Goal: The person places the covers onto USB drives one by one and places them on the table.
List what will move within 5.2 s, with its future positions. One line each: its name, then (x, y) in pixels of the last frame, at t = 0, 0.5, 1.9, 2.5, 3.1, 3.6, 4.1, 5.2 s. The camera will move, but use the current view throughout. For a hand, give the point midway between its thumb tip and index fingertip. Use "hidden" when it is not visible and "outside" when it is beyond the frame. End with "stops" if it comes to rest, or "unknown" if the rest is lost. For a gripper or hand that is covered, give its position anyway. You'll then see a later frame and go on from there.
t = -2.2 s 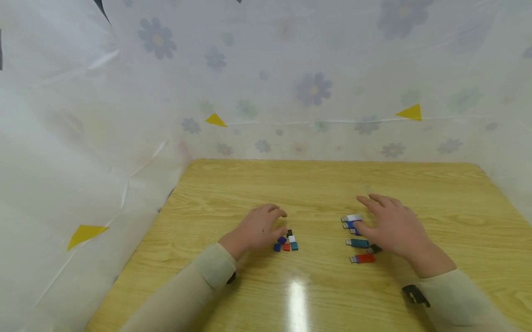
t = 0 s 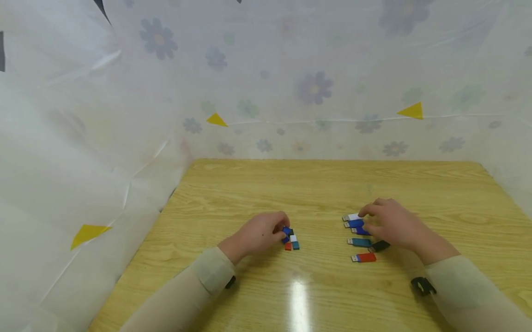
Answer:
blue USB cap: (286, 231) (287, 231) (298, 219) (312, 206) (313, 206) (315, 207) (315, 208) (316, 198)
blue USB drive: (354, 223) (354, 224) (346, 216) (331, 203) (331, 205) (328, 206) (327, 207) (327, 197)
left hand: (290, 232) (290, 233) (302, 221) (314, 208) (315, 210) (318, 211) (319, 211) (317, 201)
right hand: (364, 223) (361, 223) (354, 216) (340, 205) (338, 208) (335, 210) (333, 210) (337, 200)

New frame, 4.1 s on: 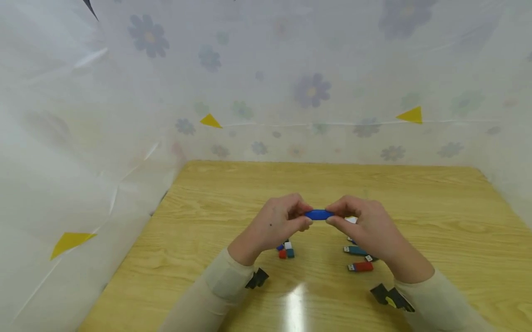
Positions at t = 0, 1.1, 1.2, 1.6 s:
blue USB cap: (310, 215) (312, 204) (315, 198) (318, 196)
blue USB drive: (322, 215) (323, 204) (325, 198) (326, 196)
left hand: (314, 218) (312, 207) (309, 205) (301, 204)
right hand: (329, 217) (333, 206) (334, 201) (335, 198)

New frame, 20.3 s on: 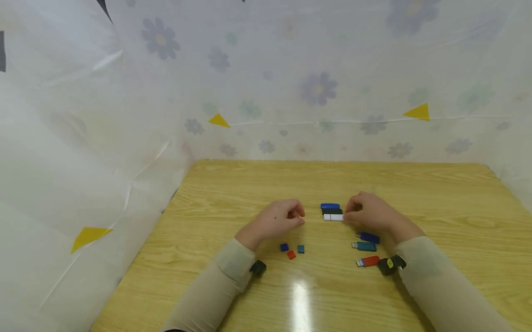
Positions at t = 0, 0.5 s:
left hand: (306, 220) (288, 237)
right hand: (347, 216) (356, 211)

